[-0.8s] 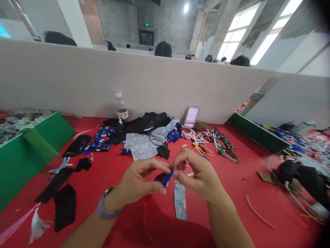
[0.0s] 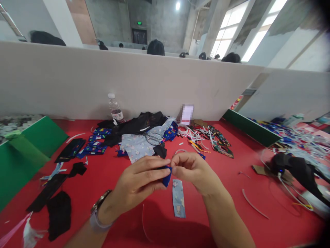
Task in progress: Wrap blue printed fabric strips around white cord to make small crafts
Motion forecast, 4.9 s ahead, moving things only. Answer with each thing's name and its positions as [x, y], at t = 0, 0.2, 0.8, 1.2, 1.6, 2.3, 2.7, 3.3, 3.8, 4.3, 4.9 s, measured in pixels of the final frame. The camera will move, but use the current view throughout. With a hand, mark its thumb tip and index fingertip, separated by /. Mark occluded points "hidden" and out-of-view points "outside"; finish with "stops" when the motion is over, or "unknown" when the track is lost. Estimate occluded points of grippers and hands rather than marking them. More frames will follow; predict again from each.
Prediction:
left hand: [165, 186]/[173, 174] [164, 185]/[172, 176] [163, 188]/[172, 177] [163, 188]/[171, 177] [162, 188]/[172, 179] [163, 189]/[173, 179] [162, 192]/[172, 180] stops

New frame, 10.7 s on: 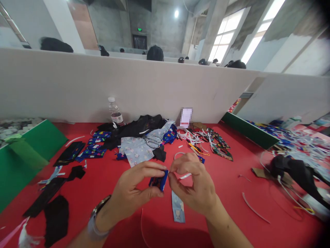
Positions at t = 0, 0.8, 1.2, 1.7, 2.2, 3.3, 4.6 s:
blue printed fabric strip with white taped edges: [159, 181] [162, 184] [155, 181] [157, 180] [155, 182] [160, 169] [159, 175]
left hand: [164, 197]/[166, 177] [165, 199]/[168, 180] [152, 174]/[159, 167] [153, 171]/[160, 169] [156, 171]/[162, 174] [156, 175]/[160, 175] [154, 177]/[155, 188]
right hand: [174, 174]/[177, 176] [174, 180]/[182, 184] [169, 172]/[168, 164] [169, 173]/[172, 176] [169, 165]/[169, 171] [166, 167]/[161, 171] [165, 171]/[162, 176]

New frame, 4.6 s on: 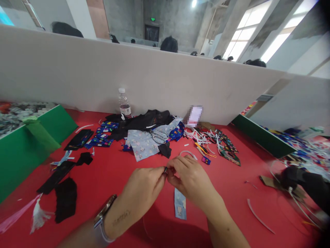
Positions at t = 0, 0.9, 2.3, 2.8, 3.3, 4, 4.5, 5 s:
left hand: [162, 173]/[161, 183] [160, 173]/[160, 184] [163, 175]/[169, 172] [160, 180]/[169, 170] [160, 179]/[170, 169] [160, 179]/[169, 169] [161, 178]/[168, 171] [163, 177]/[166, 170]
right hand: [173, 168]/[169, 173] [171, 169]/[169, 173] [178, 173]/[177, 174] [178, 174]/[178, 176] [180, 174]/[180, 177] [179, 173]/[179, 180] [176, 175]/[176, 180] [178, 174]/[180, 176]

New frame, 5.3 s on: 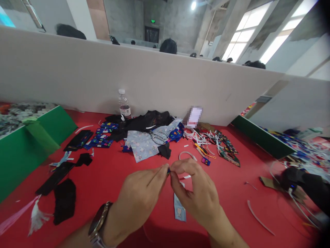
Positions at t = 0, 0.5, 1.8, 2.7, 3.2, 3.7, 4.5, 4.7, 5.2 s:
blue printed fabric strip with white taped edges: [169, 170] [166, 170] [166, 172] [165, 172] [166, 171] [164, 169] [166, 162] stops
left hand: [159, 178]/[167, 170] [163, 172]/[164, 179] [154, 176]/[159, 191] [160, 174]/[160, 186] [163, 173]/[163, 182] [164, 170]/[164, 176] [157, 175]/[165, 161] stops
right hand: [178, 174]/[175, 175] [175, 171]/[172, 173] [174, 172]/[175, 171] [175, 170]/[174, 168] [175, 169]/[178, 165] [177, 171]/[180, 177] [173, 168]/[174, 174] [176, 170]/[173, 173] [176, 168]/[174, 173]

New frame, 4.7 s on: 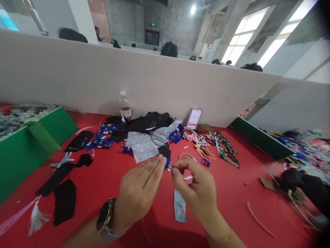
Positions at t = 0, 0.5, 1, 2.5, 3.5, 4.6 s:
blue printed fabric strip with white taped edges: [167, 163] [168, 162] [169, 165] [169, 180] [164, 180] [161, 185]
left hand: [157, 174]/[166, 161] [157, 175]/[166, 161] [165, 171]/[169, 160] [164, 160]/[171, 160] [171, 170]/[170, 163] [170, 171]/[170, 166]
right hand: [176, 170]/[173, 173] [176, 169]/[174, 174] [177, 167]/[176, 172] [176, 160]/[183, 153] [176, 162]/[176, 162] [177, 164]/[175, 165]

